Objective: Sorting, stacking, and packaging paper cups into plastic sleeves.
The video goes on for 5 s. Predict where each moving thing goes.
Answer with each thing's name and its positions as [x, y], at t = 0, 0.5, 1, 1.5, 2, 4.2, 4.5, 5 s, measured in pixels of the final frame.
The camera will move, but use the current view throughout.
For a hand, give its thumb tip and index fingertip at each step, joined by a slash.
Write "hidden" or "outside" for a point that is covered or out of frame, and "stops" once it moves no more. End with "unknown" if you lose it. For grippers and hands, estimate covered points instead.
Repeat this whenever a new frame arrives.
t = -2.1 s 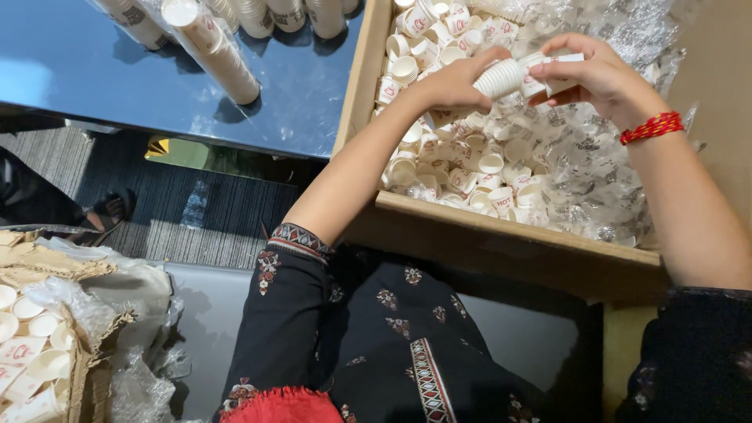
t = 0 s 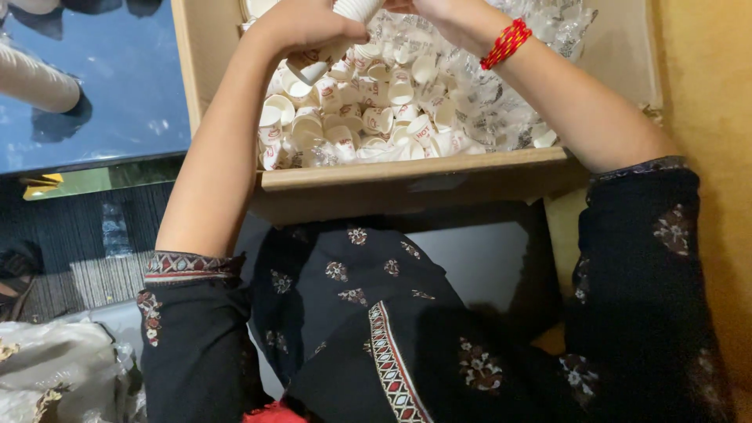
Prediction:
tall stack of white paper cups: [335, 33] [116, 33] [84, 42] [80, 54] stops
left hand: [362, 37]/[345, 36] [78, 16]/[99, 41] outside [298, 110]/[291, 73] [279, 86]/[273, 48] [302, 88]/[287, 66] [307, 101]/[301, 71] [322, 117]/[309, 78]

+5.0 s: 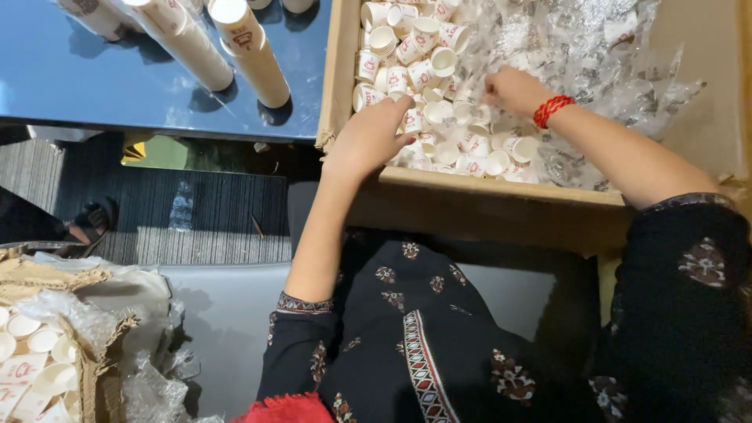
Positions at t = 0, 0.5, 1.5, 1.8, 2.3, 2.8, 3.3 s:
clear printed plastic sleeve: [484, 85] [414, 70] [304, 127] [227, 85] [190, 43] [234, 40] [238, 46]
left hand: [411, 139]/[408, 105] [420, 121]/[384, 67] [231, 47]/[242, 56] [149, 50]/[156, 56] [224, 57]/[215, 57] [205, 49]/[207, 63] [201, 53]/[206, 71]
right hand: [481, 97]/[488, 90] [442, 68]/[434, 55] [301, 20]/[283, 27] [237, 28]/[235, 40] [259, 9]/[286, 32] [264, 5]/[274, 25] [262, 19]/[271, 32]

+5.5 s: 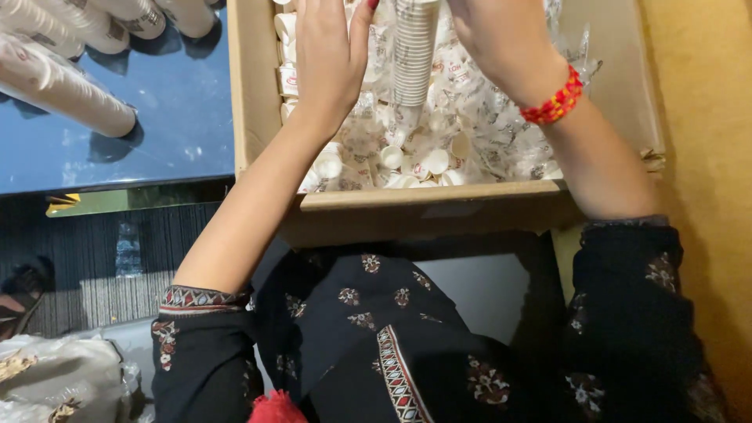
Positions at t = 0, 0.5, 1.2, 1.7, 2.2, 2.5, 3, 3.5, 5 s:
tall stack of white paper cups: [414, 49] [394, 29] [381, 60] [396, 70] [408, 81] [423, 78] [429, 77] [407, 103] outside
clear printed plastic sleeve: [414, 56] [394, 30] [382, 61] [397, 71] [409, 81] [424, 78] [430, 78] [407, 101] outside
left hand: [370, 1]/outside [424, 62]/outside [406, 45]/outside [395, 20]/outside [387, 10]/[394, 5] [386, 9]/[395, 10] [385, 9]/[399, 23] [391, 27]/[392, 44] [322, 27]/outside

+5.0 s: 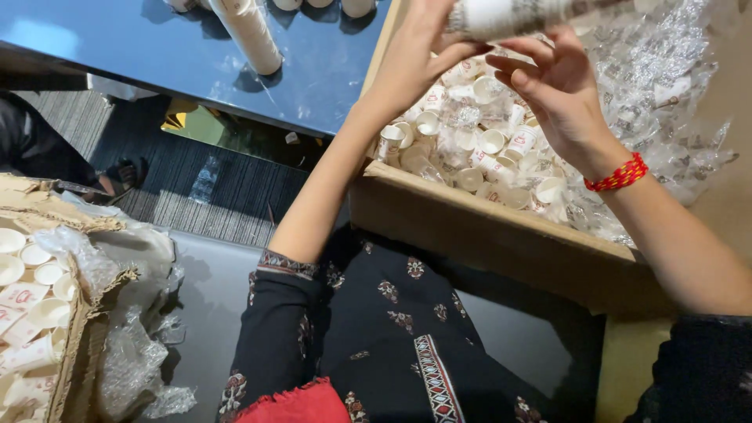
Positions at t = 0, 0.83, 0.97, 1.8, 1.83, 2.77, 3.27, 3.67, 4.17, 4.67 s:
tall stack of white paper cups: [517, 12] [254, 6] [257, 0] outside outside hidden hidden hidden hidden hidden
clear printed plastic sleeve: [517, 12] [254, 6] [257, 0] outside outside hidden hidden hidden hidden hidden
left hand: [474, 46]/outside [286, 40]/[235, 16] [288, 24]/[240, 1] outside outside unknown
right hand: [518, 73]/[524, 24] [513, 84]/[522, 39] [512, 86]/[520, 39] [510, 89]/[519, 42] [510, 91]/[519, 43] [516, 111]/[516, 101] [500, 169]/[466, 153] [574, 99]/[574, 89] [528, 147]/[511, 129] [564, 100]/[567, 94]

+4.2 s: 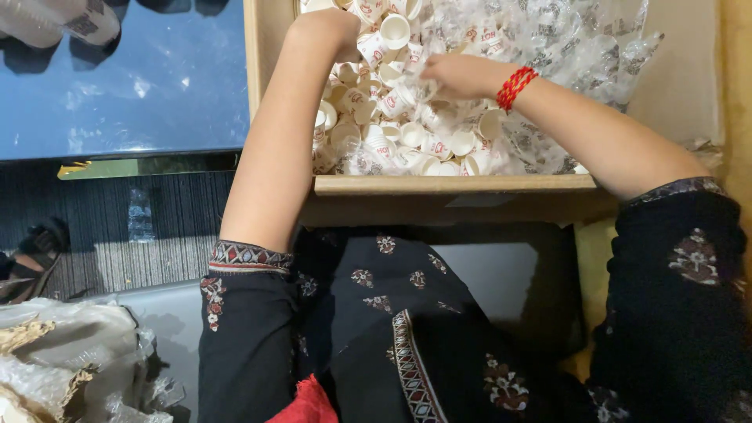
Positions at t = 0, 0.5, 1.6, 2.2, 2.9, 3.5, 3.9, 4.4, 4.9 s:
handful of white paper cups with red print: hidden hidden hidden [426, 108] [411, 136] [411, 158] [401, 130] [430, 34] [435, 24]
small bunch of white paper cups: hidden hidden hidden hidden hidden hidden [368, 12] [378, 13] [389, 14]
left hand: [352, 61]/[341, 46] [357, 65]/[345, 45] [358, 120]/[333, 124] [354, 110]/[344, 94] [330, 116]/[330, 95] [353, 116]/[358, 108] outside outside/[373, 5] outside/[399, 4]
right hand: [443, 88]/[422, 74] [462, 29]/[465, 20] [431, 139]/[421, 90] [431, 128]/[428, 93] [395, 151]/[381, 138] [403, 169]/[388, 156] [406, 152]/[370, 142] [437, 23]/[412, 14] [437, 8]/[426, 12]

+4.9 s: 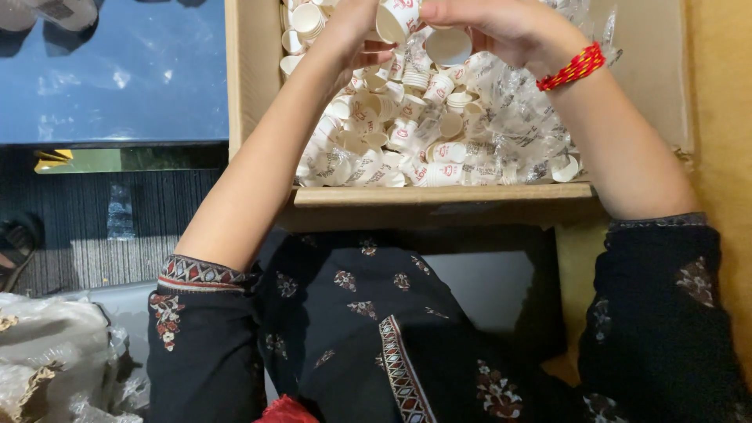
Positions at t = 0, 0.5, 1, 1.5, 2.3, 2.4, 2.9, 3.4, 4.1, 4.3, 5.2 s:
handful of white paper cups with red print: [425, 28] [446, 20] [430, 17] [437, 21] [414, 21] [419, 21] [419, 23] [432, 26] [413, 16] [419, 15] [432, 51]
small bunch of white paper cups: [380, 17] [391, 19] [378, 18] [386, 18] [369, 15] [375, 19] [375, 15] [381, 22] [376, 21] [387, 33] [397, 20]
left hand: outside/[390, 7] outside outside outside/[395, 3] outside outside outside outside/[396, 10] outside outside/[409, 18] outside/[419, 11]
right hand: [428, 13]/[417, 17] outside outside/[420, 7] outside/[411, 5] [422, 9]/[404, 8] [419, 12]/[401, 12] [423, 10]/[406, 12] outside/[415, 6] [424, 23]/[426, 4] [432, 24]/[430, 2] [418, 23]/[411, 10]

